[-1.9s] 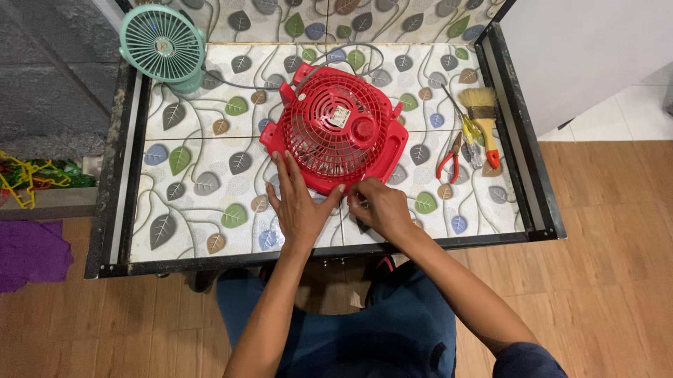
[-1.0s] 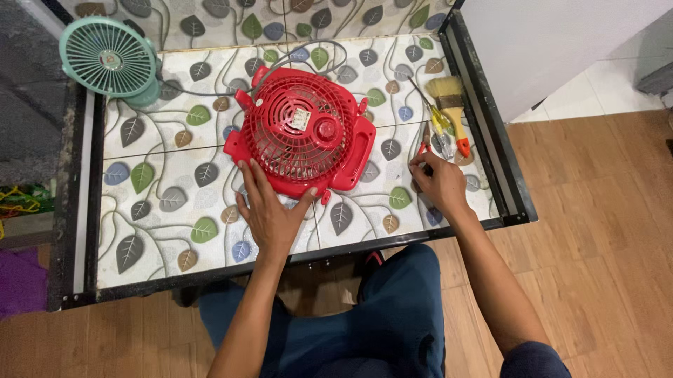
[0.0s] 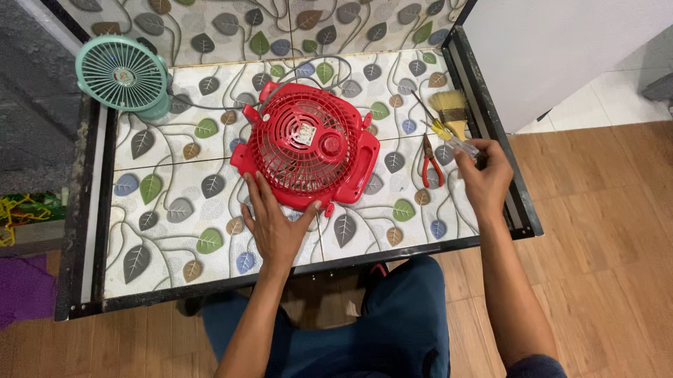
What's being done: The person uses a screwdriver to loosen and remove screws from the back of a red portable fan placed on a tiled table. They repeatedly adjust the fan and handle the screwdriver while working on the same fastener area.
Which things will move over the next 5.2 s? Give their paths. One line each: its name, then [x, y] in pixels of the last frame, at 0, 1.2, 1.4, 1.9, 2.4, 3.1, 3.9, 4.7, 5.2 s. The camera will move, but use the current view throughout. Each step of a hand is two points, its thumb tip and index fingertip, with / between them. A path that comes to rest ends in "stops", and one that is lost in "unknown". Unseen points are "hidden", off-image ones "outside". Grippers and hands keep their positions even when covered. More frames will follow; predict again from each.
clear and yellow tester screwdriver: [454, 141] [377, 182] [375, 185] [374, 182] [376, 180] [381, 180] [374, 189] hidden hidden
small black-handled screwdriver: [481, 161] [395, 194] [395, 195] [390, 190] [390, 190] [394, 192] hidden hidden hidden
right hand: [459, 150]/[467, 144] [369, 192]/[373, 174] [371, 199]/[371, 179] [371, 194]/[367, 178] [367, 192]/[371, 178] [370, 195]/[376, 177] [374, 201]/[363, 185] [358, 194]/[364, 183] [362, 190]/[366, 178]

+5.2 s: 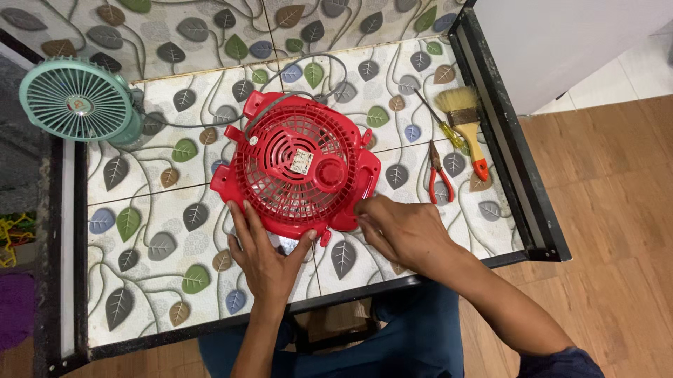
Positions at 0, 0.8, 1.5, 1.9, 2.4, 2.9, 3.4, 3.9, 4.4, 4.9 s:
clear and yellow tester screwdriver: hidden hidden hidden hidden [369, 215] [371, 213] [369, 222] [388, 212] [405, 202] [389, 206]
small black-handled screwdriver: hidden hidden hidden hidden [388, 228] hidden hidden hidden [438, 208] [434, 198]
right hand: [360, 224]/[364, 211] [368, 220]/[370, 206] [364, 223]/[367, 213] [357, 226]/[372, 219] [368, 230]/[365, 210] [369, 227]/[369, 205] [370, 233]/[372, 211] [370, 227]/[371, 212] [421, 198]/[415, 188] [396, 188]/[399, 182]

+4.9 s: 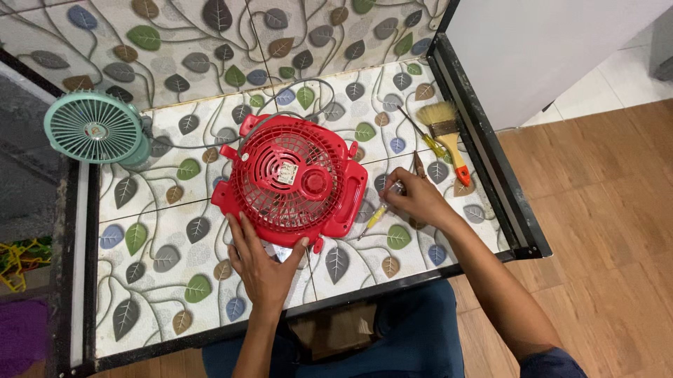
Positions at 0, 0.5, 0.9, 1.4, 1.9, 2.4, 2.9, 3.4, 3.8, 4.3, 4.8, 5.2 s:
red portable fan: [290, 181] [288, 180] [288, 183] [286, 179] [292, 196] [282, 195] [278, 193] [285, 188] stops
clear and yellow tester screwdriver: [379, 212] [369, 201] stops
small black-handled screwdriver: [415, 200] [411, 192] [408, 186] [373, 219] [381, 210] [359, 233] [342, 232] [340, 240] [339, 227] hidden hidden hidden
left hand: [307, 241]/[239, 214] [309, 241]/[240, 215] [308, 244]/[257, 227] [311, 253]/[283, 235] [309, 282]/[287, 260] [305, 261]/[267, 262] [303, 261]/[251, 255] [308, 254]/[239, 236] [306, 253]/[241, 237] [306, 251]/[240, 235] [306, 252]/[238, 233] [306, 247]/[237, 228]
right hand: [383, 195]/[386, 190] [371, 192]/[384, 181] [408, 194]/[395, 178] [366, 232]/[368, 199] [378, 217]/[381, 192] [361, 239]/[357, 224] [339, 238]/[337, 225] [337, 239]/[333, 230] [334, 233]/[342, 224] [334, 238]/[329, 223] [324, 228]/[342, 228] [333, 225]/[337, 217]

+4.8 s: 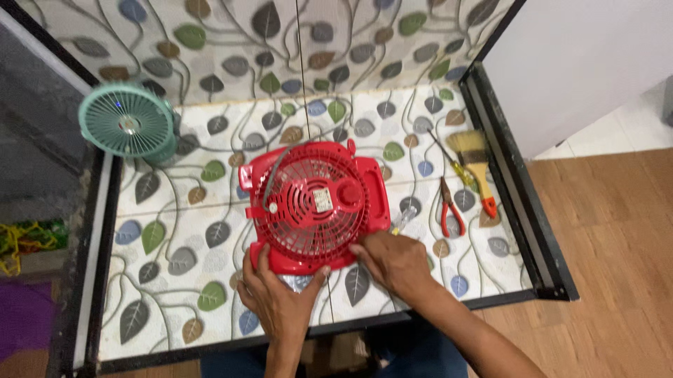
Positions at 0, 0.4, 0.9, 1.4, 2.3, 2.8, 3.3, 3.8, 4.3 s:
left hand: [328, 271]/[263, 246] [329, 266]/[263, 240] [342, 279]/[320, 261] [359, 280]/[352, 270] [367, 281]/[356, 254] [363, 273]/[360, 258] [363, 273]/[360, 252] stops
right hand: [352, 250]/[370, 251] [360, 246]/[365, 239] [362, 251]/[361, 243] [357, 278]/[356, 261] [368, 281]/[371, 273] [361, 272]/[379, 266] [370, 280]/[368, 259] [380, 278]/[364, 265] [373, 282]/[365, 263]

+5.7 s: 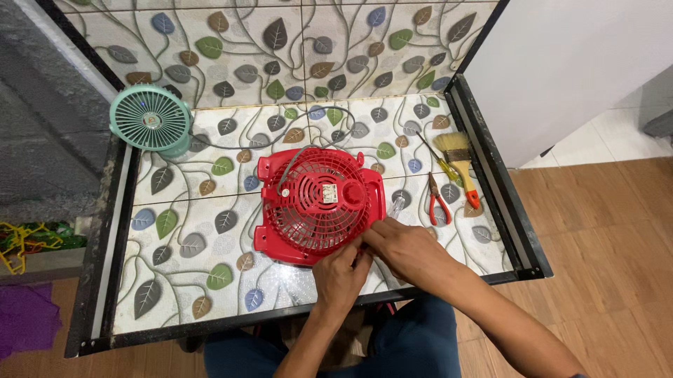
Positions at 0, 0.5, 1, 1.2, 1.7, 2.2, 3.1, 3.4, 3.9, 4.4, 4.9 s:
small black-handled screwdriver: hidden hidden [368, 240] [366, 239] hidden hidden hidden hidden hidden [401, 221] [419, 230]
left hand: [368, 252]/[363, 237] [367, 251]/[362, 234] [363, 252]/[360, 233] [367, 252]/[361, 233] [365, 253]/[359, 233] [361, 256]/[355, 237] [347, 276]/[343, 254] stops
right hand: [376, 253]/[372, 238] [371, 251]/[369, 238] [369, 255]/[373, 231] [366, 247]/[377, 237] [364, 249]/[372, 235] [363, 250]/[361, 240] [365, 255]/[359, 240] [363, 259]/[356, 240] [355, 254]/[358, 242] [396, 235]/[396, 221] [410, 235]/[416, 234]

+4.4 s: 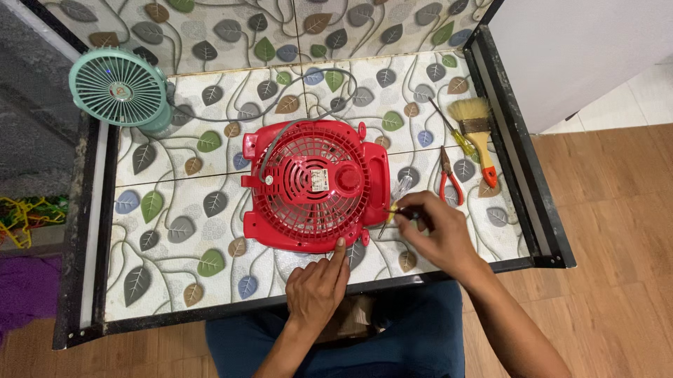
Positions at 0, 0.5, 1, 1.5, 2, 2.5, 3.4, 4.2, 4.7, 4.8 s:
clear and yellow tester screwdriver: [400, 195] [400, 195] [400, 195] [397, 207] [416, 223] [378, 227] [368, 233] hidden hidden hidden
small black-handled screwdriver: [405, 213] [426, 219] [437, 221] stops
right hand: [400, 220]/[401, 204] [416, 217]/[423, 216] [427, 218]/[433, 215] [402, 199]/[393, 187] [425, 218]/[424, 205] [369, 228]/[378, 216] [353, 244]/[356, 228] [364, 240]/[364, 228] stops

